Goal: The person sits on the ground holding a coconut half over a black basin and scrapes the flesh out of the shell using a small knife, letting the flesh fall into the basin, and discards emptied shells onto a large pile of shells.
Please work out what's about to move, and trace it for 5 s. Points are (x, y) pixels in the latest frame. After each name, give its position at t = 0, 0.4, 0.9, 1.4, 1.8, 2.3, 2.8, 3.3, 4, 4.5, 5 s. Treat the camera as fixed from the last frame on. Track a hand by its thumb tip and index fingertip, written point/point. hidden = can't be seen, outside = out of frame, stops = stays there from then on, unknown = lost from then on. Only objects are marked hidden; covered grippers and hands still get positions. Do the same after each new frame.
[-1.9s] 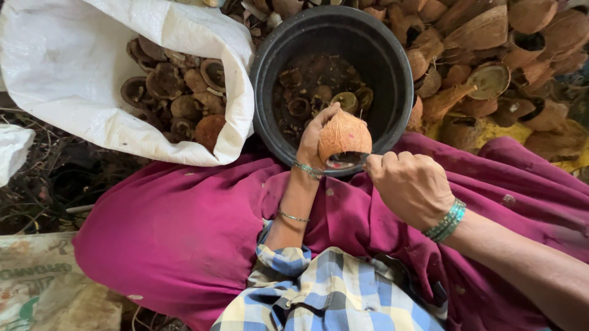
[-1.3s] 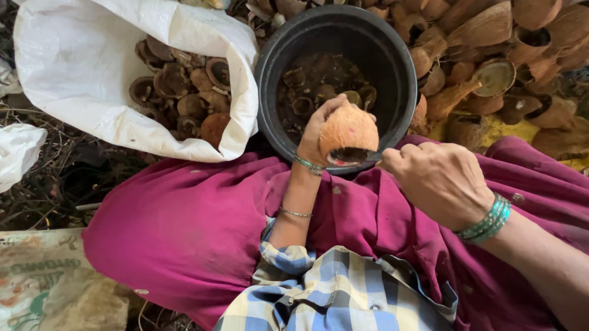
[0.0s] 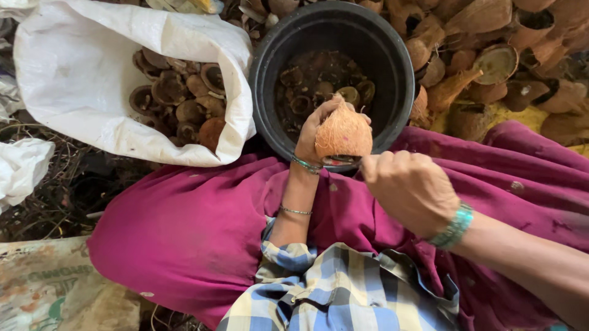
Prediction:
brown fibrous coconut shell: (343, 135) (344, 127) (333, 127) (335, 133) (335, 129) (331, 131) (329, 129) (319, 127) (334, 139) (322, 127) (323, 117)
small curved metal knife: (352, 162) (352, 153) (367, 147) (352, 163) (352, 160) (360, 161) (350, 160) (354, 150) (352, 168) (338, 160) (344, 148)
left hand: (334, 100)/(348, 110) (319, 93)/(336, 96) (309, 93)/(327, 94) (323, 96)/(340, 107) (313, 97)/(325, 101) (313, 92)/(333, 101) (320, 94)/(350, 101) (296, 96)/(322, 95) (325, 99)/(344, 106) (306, 101)/(323, 103) (308, 87)/(333, 85)
right hand: (382, 166)/(393, 173) (370, 154)/(382, 162) (386, 150)/(399, 154) (381, 166)/(390, 175) (372, 162)/(382, 170) (376, 169)/(398, 169) (374, 164)/(379, 171) (366, 154)/(389, 164) (380, 173)/(388, 177) (373, 159)/(364, 158) (363, 154)/(364, 152)

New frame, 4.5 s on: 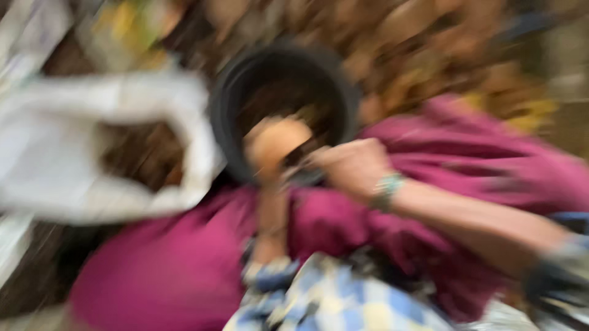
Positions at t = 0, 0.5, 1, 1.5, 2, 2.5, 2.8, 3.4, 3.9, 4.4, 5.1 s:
brown fibrous coconut shell: (282, 143) (284, 135) (301, 118) (283, 125) (270, 121) (284, 116) (276, 122) (285, 116) (278, 121) (279, 124) (288, 131)
small curved metal knife: (298, 168) (304, 157) (328, 128) (307, 138) (303, 136) (313, 134) (319, 133) (321, 135) (321, 135) (323, 141) (331, 154)
left hand: (263, 124)/(277, 122) (264, 112)/(286, 105) (272, 105)/(293, 94) (257, 110)/(278, 98) (241, 105)/(249, 101) (285, 99)/(273, 96) (263, 98)/(260, 105) (258, 103)/(274, 95) (253, 105)/(276, 96) (255, 104)/(278, 96) (260, 103)/(282, 102)
right hand: (328, 161)/(321, 162) (321, 159)/(323, 157) (345, 141)/(343, 136) (328, 145)/(326, 136) (326, 151)/(315, 136) (337, 151)/(341, 149) (335, 143)/(338, 140) (341, 139)/(344, 137) (346, 137)/(350, 136) (347, 142)/(351, 141) (350, 157)/(373, 152)

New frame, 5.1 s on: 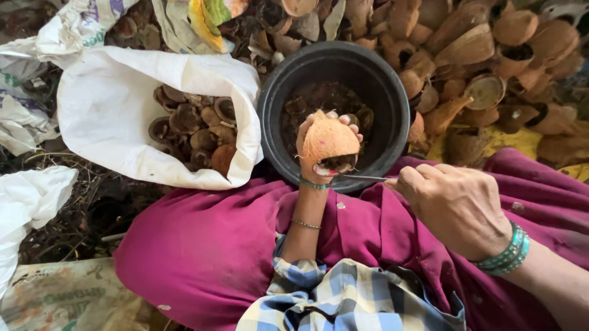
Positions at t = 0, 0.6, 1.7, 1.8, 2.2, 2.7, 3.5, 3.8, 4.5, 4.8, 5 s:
brown fibrous coconut shell: (330, 145) (338, 156) (327, 149) (325, 149) (325, 152) (324, 150) (331, 128) (320, 129) (316, 136) (320, 146) (318, 154)
small curved metal knife: (373, 178) (356, 183) (343, 172) (342, 171) (340, 169) (341, 174) (370, 154) (371, 158) (369, 116) (382, 163) (366, 184)
left hand: (309, 114)/(332, 117) (323, 122)/(344, 129) (307, 120)/(337, 119) (302, 121)/(334, 118) (302, 121)/(336, 119) (300, 121)/(325, 118) (338, 128)/(327, 115) (326, 123)/(318, 117) (283, 121)/(311, 111) (286, 117)/(310, 117) (292, 120)/(312, 126)
right hand: (392, 186)/(415, 185) (375, 183)/(385, 190) (356, 175)/(369, 181) (354, 174)/(369, 180) (353, 174)/(373, 179) (360, 176)/(365, 180) (393, 163)/(397, 164) (394, 164)/(398, 167) (401, 140)/(397, 135) (412, 171)/(430, 177) (383, 191)/(413, 197)

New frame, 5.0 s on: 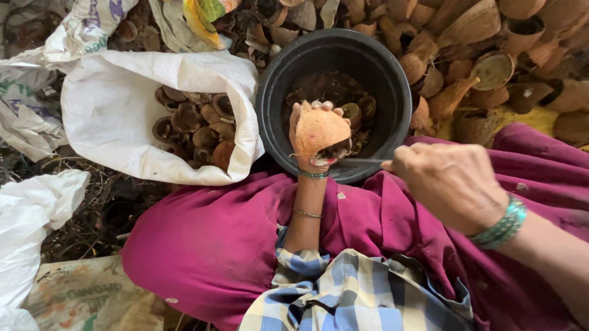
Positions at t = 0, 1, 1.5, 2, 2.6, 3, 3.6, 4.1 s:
brown fibrous coconut shell: (322, 136) (324, 133) (306, 127) (324, 125) (326, 111) (319, 111) (321, 118) (325, 115)
small curved metal knife: (370, 162) (344, 158) (329, 152) (345, 148) (356, 149) (363, 149) (358, 151) (355, 147)
left hand: (294, 104)/(314, 108) (293, 105)/(318, 98) (284, 115)/(304, 98) (290, 104)/(322, 97) (344, 109)/(317, 91) (319, 102)/(299, 89) (307, 99)/(311, 97) (312, 93)/(318, 95)
right hand: (387, 168)/(419, 172) (365, 162)/(374, 170) (350, 152)/(359, 158) (363, 150)/(368, 150) (382, 151)/(386, 151) (379, 161)/(383, 161) (375, 165)/(380, 164) (373, 159)/(377, 159)

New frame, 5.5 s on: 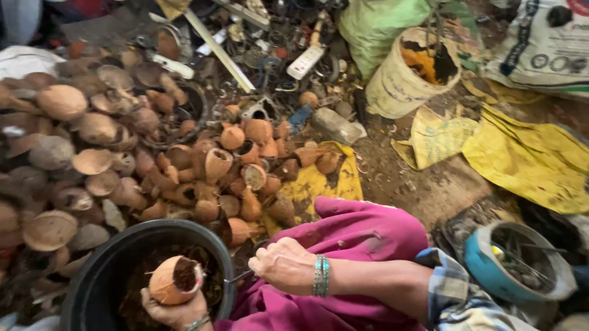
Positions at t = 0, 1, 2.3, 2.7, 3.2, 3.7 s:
small curved metal knife: (242, 276) (243, 277) (253, 222) (236, 181) (234, 271) (232, 274)
right hand: (265, 269)/(267, 267) (265, 271)/(266, 267) (265, 220)/(270, 217) (274, 182)/(271, 180) (251, 264)/(266, 255) (248, 271)/(263, 258)

